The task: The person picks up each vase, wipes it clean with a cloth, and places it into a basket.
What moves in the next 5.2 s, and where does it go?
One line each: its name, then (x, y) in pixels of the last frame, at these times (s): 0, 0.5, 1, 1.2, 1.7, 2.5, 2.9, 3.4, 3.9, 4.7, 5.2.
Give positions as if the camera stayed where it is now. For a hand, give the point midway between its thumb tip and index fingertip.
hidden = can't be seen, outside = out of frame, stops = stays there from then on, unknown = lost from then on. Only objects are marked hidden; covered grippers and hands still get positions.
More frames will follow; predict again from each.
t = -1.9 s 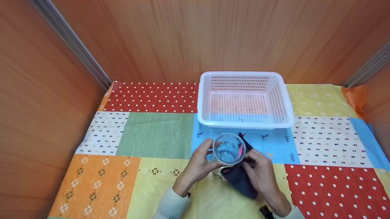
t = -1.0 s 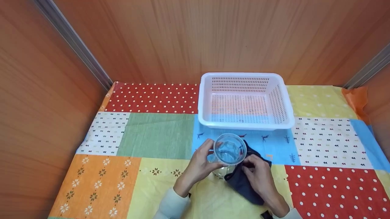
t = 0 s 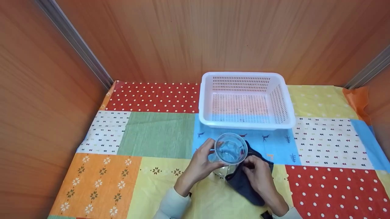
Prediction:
right hand: (240, 167) (239, 161) (240, 168) (240, 167) (239, 159) (240, 167) (242, 167) (243, 166) (247, 159) (255, 164) (245, 165)

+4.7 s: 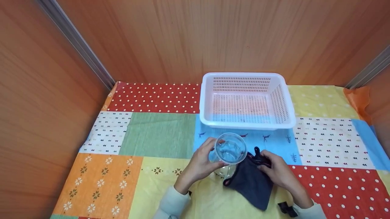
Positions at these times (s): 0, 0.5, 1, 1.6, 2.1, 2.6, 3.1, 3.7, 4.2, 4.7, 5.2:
dark cloth with pink lining: (250, 179) (243, 178) (240, 175) (242, 173) (245, 169) stops
right hand: (256, 164) (245, 165) (245, 159) (252, 166) (245, 164) (245, 162) (245, 161) (245, 164) stops

